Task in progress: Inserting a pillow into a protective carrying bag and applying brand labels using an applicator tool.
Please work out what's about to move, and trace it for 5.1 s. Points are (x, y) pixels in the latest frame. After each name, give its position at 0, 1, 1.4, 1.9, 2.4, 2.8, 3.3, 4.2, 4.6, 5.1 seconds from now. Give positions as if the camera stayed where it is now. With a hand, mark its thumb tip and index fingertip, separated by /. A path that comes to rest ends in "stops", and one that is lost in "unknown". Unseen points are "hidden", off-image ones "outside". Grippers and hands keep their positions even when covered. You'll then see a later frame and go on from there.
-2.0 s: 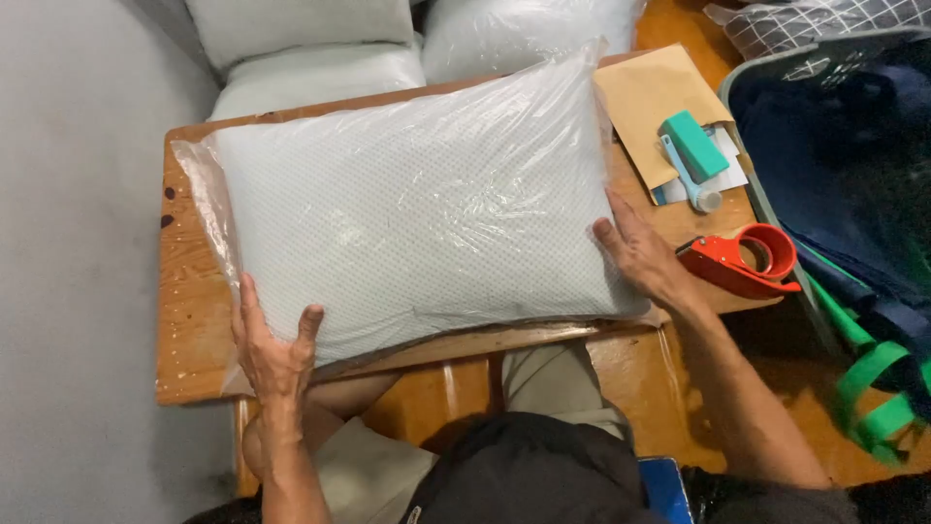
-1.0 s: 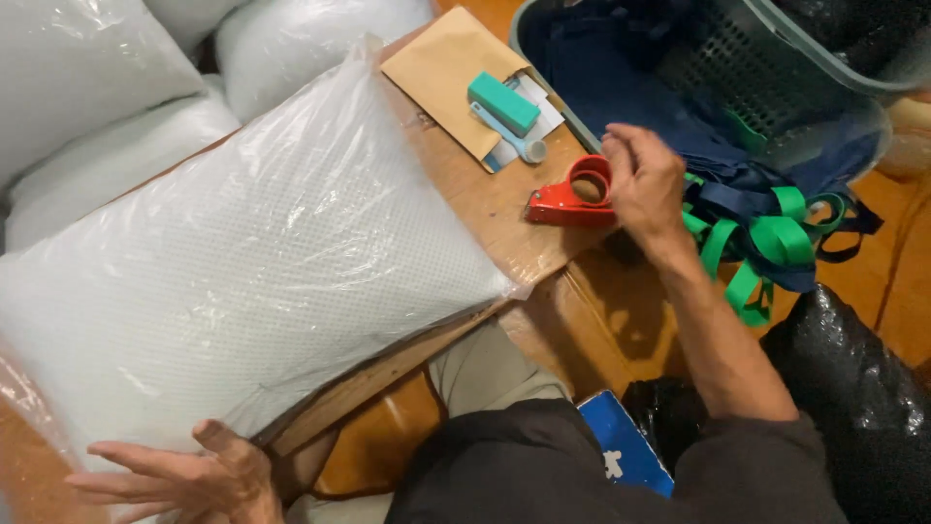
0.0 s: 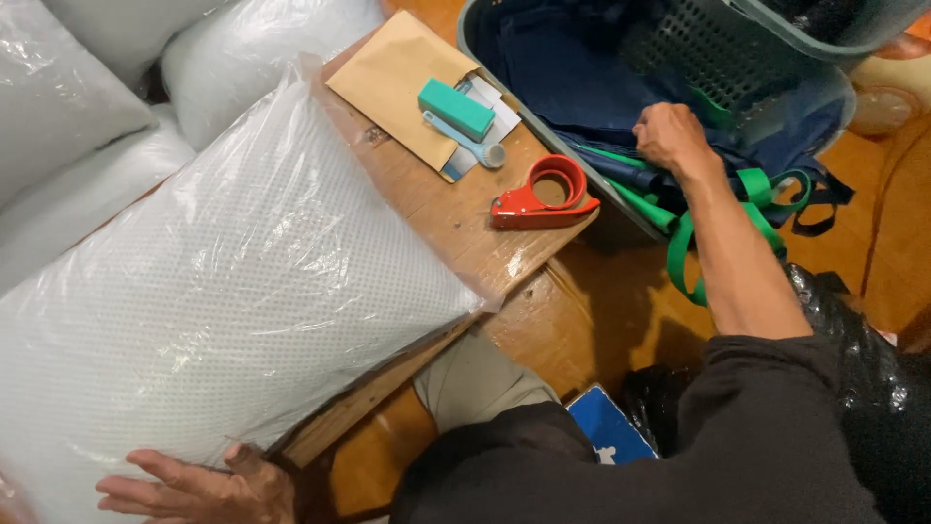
navy carrying bag with clear panel: (611, 80) (657, 75) (691, 86) (690, 154) (671, 169) (681, 73) (168, 81) (91, 337) (18, 388) (14, 418)
left hand: (230, 448)/(130, 461) (237, 439)/(136, 454) (293, 431)/(210, 421) (557, 268)/(543, 225) (553, 293)/(565, 242) (528, 150)/(503, 161) (105, 123)/(59, 120) (12, 435)/outside (131, 382)/(37, 393) (203, 398)/(109, 416)
right hand: (640, 129)/(642, 134) (789, 68)/(790, 43) (691, 176)/(671, 160) (573, 300)/(565, 269) (747, 197)/(821, 159) (706, 21)/outside (214, 55)/outside (262, 304)/(242, 248) (284, 349)/(260, 330) (186, 424)/(174, 402)

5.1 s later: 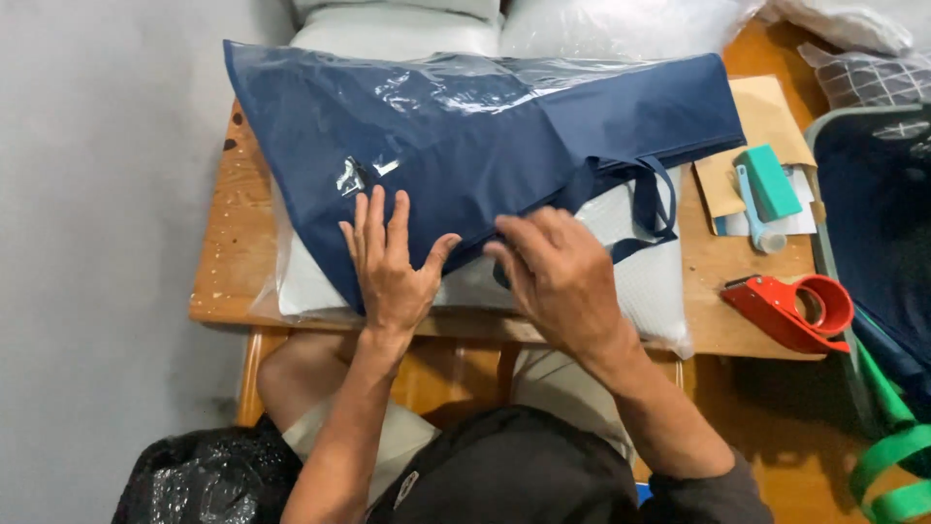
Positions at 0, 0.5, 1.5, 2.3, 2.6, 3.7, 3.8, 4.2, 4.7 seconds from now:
left hand: (457, 235)/(403, 196) (370, 164)/(359, 171) (346, 150)/(342, 182) (319, 177)/(329, 198) (305, 188)/(323, 207) (311, 310)/(337, 319) (346, 322)/(372, 339) (353, 347)/(347, 341) (454, 365)/(459, 351)
right hand: (487, 244)/(494, 224) (434, 199)/(472, 162) (375, 218)/(366, 167) (365, 232)/(367, 172) (364, 235)/(365, 175) (367, 238)/(367, 173) (367, 240)/(367, 175) (366, 243)/(368, 178) (367, 253)/(364, 185)

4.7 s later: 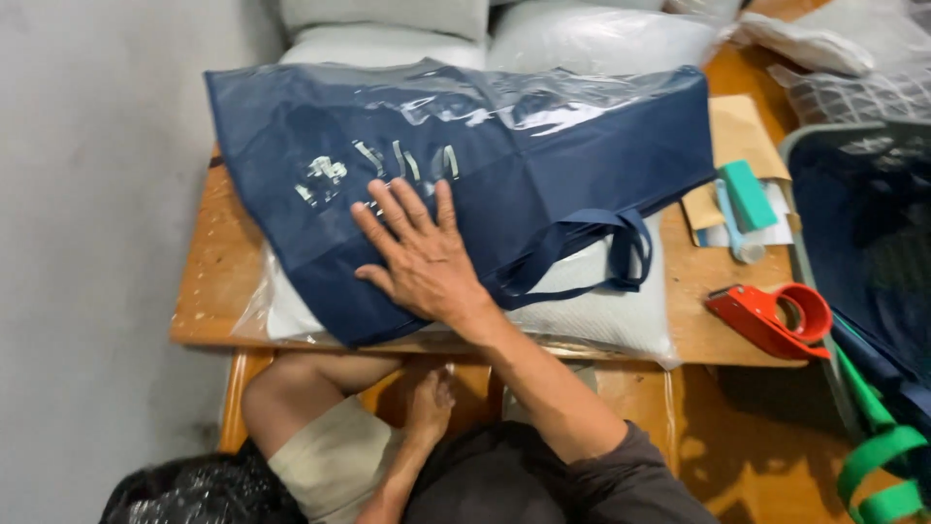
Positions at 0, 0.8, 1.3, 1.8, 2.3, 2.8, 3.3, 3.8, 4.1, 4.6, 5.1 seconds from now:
navy carrying bag with clear panel: (458, 182) (463, 200) (468, 211) (455, 221) (466, 206) (470, 212) (463, 213) (483, 214) (470, 201) stops
left hand: (444, 382)/(449, 367) (486, 361)/(471, 355) (504, 362)/(492, 356) (498, 380)/(489, 376) (341, 349)/(351, 351) (323, 286)/(266, 269) (287, 248)/(223, 248) (261, 147)/(213, 138) (244, 168)/(233, 181) (298, 261)/(252, 226) (304, 256)/(256, 216)
right hand: (356, 272)/(352, 205) (364, 309)/(358, 253) (376, 389)/(361, 335) (438, 295)/(442, 249) (482, 204)/(502, 152) (491, 259)/(509, 178) (492, 268)/(507, 186) (495, 262)/(507, 184) (486, 228)/(509, 154) (467, 158)/(508, 96) (529, 272)/(517, 177)

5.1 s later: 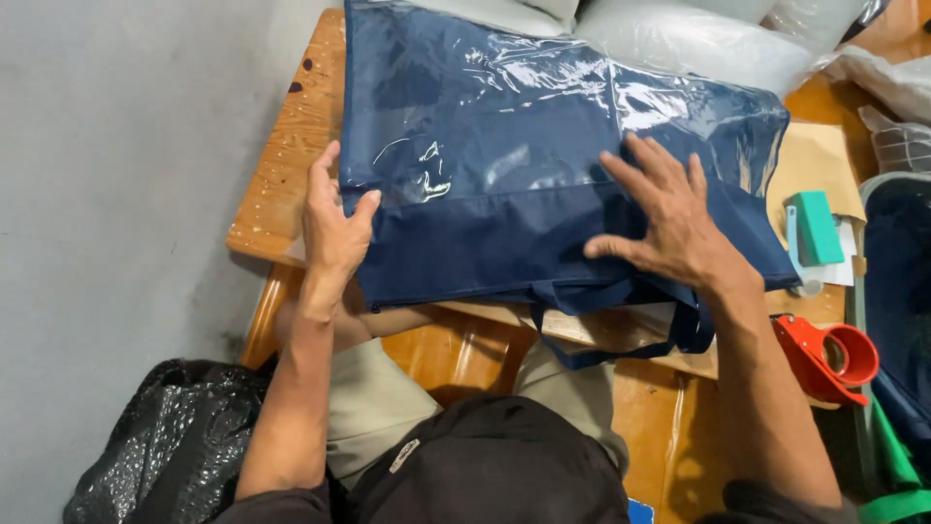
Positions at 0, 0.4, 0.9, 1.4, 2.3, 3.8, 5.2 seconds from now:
left hand: (373, 193)/(337, 144) (390, 205)/(431, 138) (389, 206)/(392, 133) (387, 205)/(399, 139) (385, 204)/(417, 136) (559, 306)/(547, 303) (520, 247)/(554, 217)
right hand: (591, 252)/(601, 156) (582, 264)/(599, 178) (587, 278)/(609, 186) (619, 326)/(623, 238) (614, 311)/(618, 240) (641, 274)/(645, 265) (689, 165)/(725, 171)

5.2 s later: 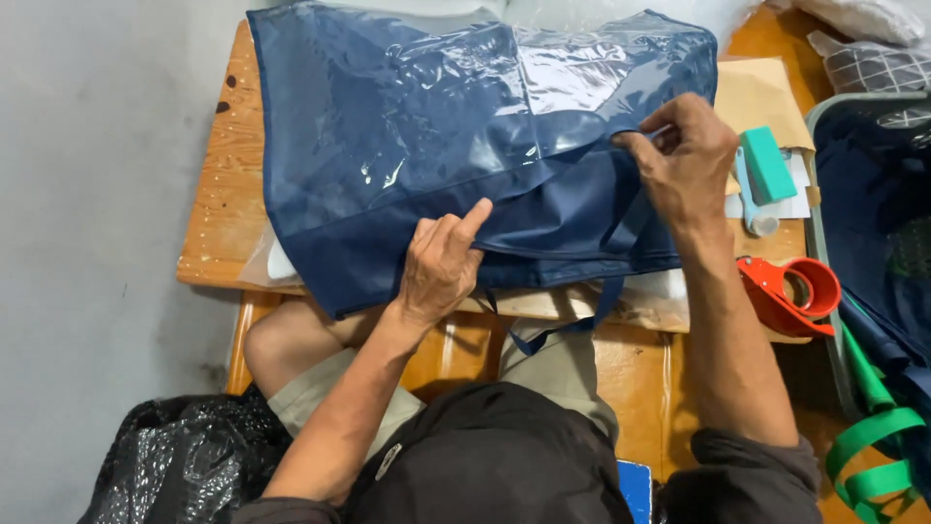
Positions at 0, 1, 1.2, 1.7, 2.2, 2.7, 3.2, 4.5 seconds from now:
navy carrying bag with clear panel: (487, 160) (493, 107) (498, 92) (490, 102) (487, 58) (476, 37) (468, 44) (479, 51)
left hand: (462, 237)/(485, 203) (440, 71)/(414, 96) (446, 62)/(414, 90) (501, 186)/(468, 147) (462, 32)/(445, 53) (460, 75)/(456, 94) (445, 81)/(439, 88) (504, 77)/(518, 1)
right hand: (617, 127)/(651, 127) (552, 146)/(568, 108) (547, 237)/(558, 220) (566, 273)/(561, 273) (528, 86)/(515, 97) (536, 105)/(533, 103) (622, 119)/(623, 111) (687, 121)/(667, 107)

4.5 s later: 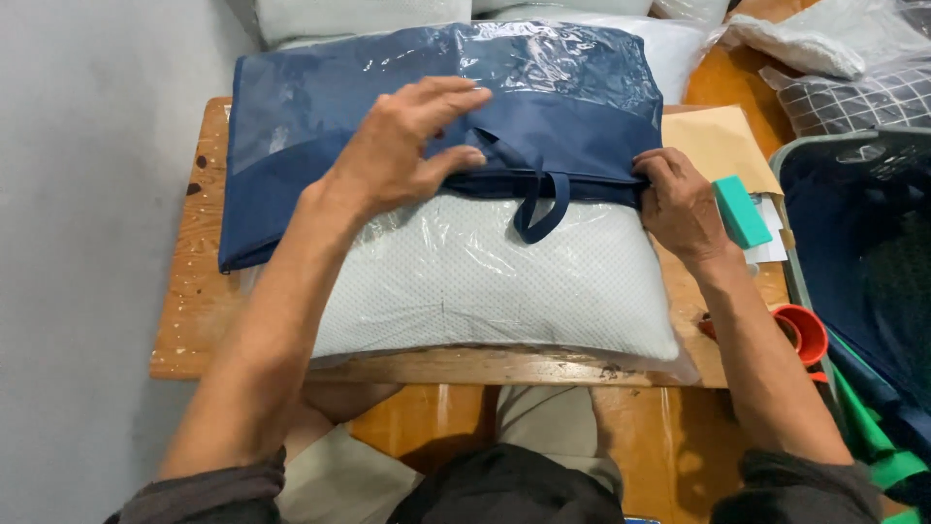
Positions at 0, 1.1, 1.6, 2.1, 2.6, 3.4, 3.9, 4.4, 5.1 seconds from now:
navy carrying bag with clear panel: (451, 124) (455, 113) (457, 90) (459, 90) (465, 84) (460, 99) (463, 99) (470, 88) (461, 108)
left hand: (478, 161)/(487, 91) (377, 166)/(376, 145) (284, 142)/(310, 144) (274, 100)/(255, 79) (285, 88)/(287, 86) (279, 137)/(276, 113) (273, 132)/(265, 103) (274, 139)/(259, 94) (265, 132)/(252, 112)
right hand: (661, 182)/(641, 171) (665, 172)/(669, 160) (690, 124)/(689, 103) (670, 118)/(666, 100) (664, 101)/(660, 84) (647, 115)/(646, 105) (671, 126)/(656, 102) (703, 104)/(686, 115) (687, 175)/(679, 149)

